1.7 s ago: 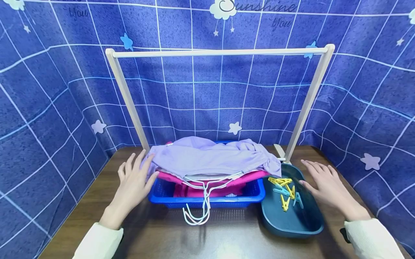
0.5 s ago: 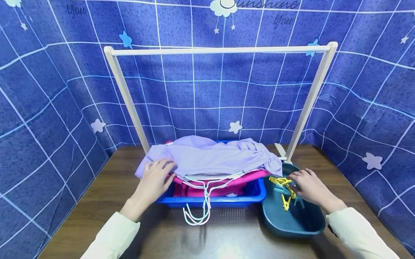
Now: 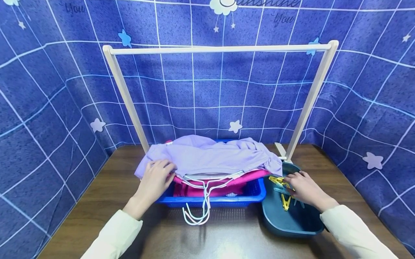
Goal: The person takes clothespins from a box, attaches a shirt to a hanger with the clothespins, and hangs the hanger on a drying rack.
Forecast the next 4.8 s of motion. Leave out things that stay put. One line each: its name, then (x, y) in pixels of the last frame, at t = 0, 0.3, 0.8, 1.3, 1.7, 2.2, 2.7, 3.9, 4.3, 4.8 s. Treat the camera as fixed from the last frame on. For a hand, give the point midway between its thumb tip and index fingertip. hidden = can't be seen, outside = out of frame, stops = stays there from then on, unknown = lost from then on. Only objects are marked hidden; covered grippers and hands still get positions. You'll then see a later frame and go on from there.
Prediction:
blue clothespin: (281, 190) (281, 190) (281, 190) (281, 191) (282, 195) (284, 198) (283, 193) (294, 171) (291, 160) (282, 149)
left hand: (171, 171) (171, 169) (170, 163) (171, 157) (172, 152) (172, 150) (172, 148) (172, 142) stops
right hand: (280, 187) (278, 190) (278, 192) (279, 194) (278, 197) (279, 200) (276, 194) (288, 170) (289, 161) (278, 149)

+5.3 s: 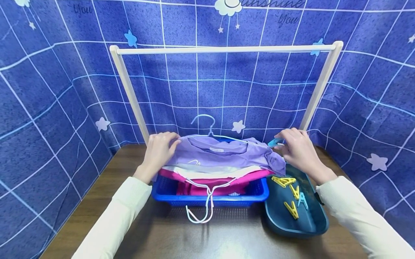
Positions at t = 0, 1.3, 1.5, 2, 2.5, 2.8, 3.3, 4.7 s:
blue clothespin: (274, 142) (261, 144) stops
right hand: (275, 142) (259, 143) (257, 142) (268, 144) (282, 154) (285, 162) (286, 179) (284, 204)

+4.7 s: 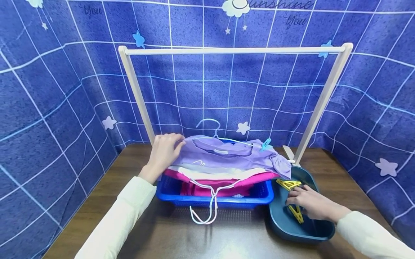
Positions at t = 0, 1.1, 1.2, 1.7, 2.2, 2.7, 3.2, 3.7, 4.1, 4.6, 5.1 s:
yellow clothespin: (296, 213) (297, 211) (297, 211) (298, 204) (300, 191) (303, 177) (302, 161) (295, 152) (285, 151) (268, 154) (242, 160)
right hand: (288, 208) (293, 210) (293, 209) (294, 204) (297, 191) (300, 178) (298, 163) (290, 152) (280, 153) (261, 155) (235, 161)

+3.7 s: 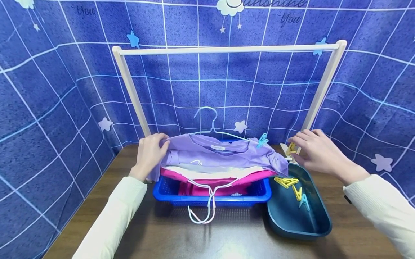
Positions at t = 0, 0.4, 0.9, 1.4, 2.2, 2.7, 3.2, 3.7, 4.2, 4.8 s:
purple shirt on a light blue hanger: (216, 154) (216, 154) (216, 154) (215, 154) (202, 152) (215, 153) (222, 149) stops
yellow clothespin: (291, 150) (281, 149) (264, 152) (239, 159) (209, 156) (194, 148) (182, 139) (179, 134) hidden hidden
right hand: (286, 150) (277, 151) (257, 154) (232, 160) (202, 157) (190, 148) (180, 139) (175, 134) (172, 133) (171, 134)

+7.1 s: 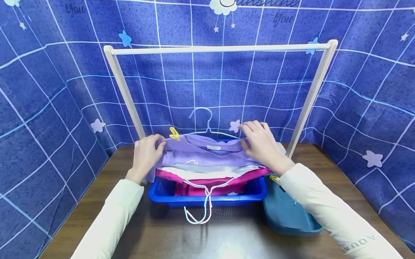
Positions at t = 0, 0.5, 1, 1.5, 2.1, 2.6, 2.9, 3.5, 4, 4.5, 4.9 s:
purple shirt on a light blue hanger: (212, 154) (212, 154) (213, 153) (213, 153) (215, 151) (219, 146) (222, 141) (231, 128) (236, 123) stops
left hand: (160, 141) (160, 141) (160, 141) (161, 140) (162, 135) (166, 124) (168, 117) (179, 100) (186, 85) (188, 81) (189, 86)
right hand: (235, 133) (252, 134) (258, 142) (261, 149) (265, 142) (273, 133) (277, 127) (292, 113) (298, 110) stops

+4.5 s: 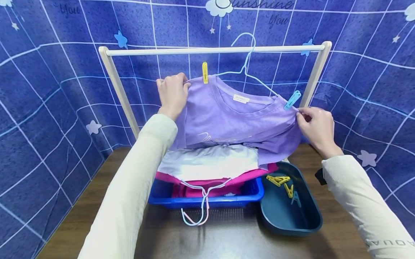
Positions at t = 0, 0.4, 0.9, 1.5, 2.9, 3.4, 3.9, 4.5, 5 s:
left hand: (184, 81) (186, 87) (188, 98) (187, 101) (168, 159) (167, 173) (168, 174) stops
right hand: (293, 111) (293, 113) (293, 116) (292, 119) (294, 163) (289, 178) (285, 191) (287, 198) (288, 201)

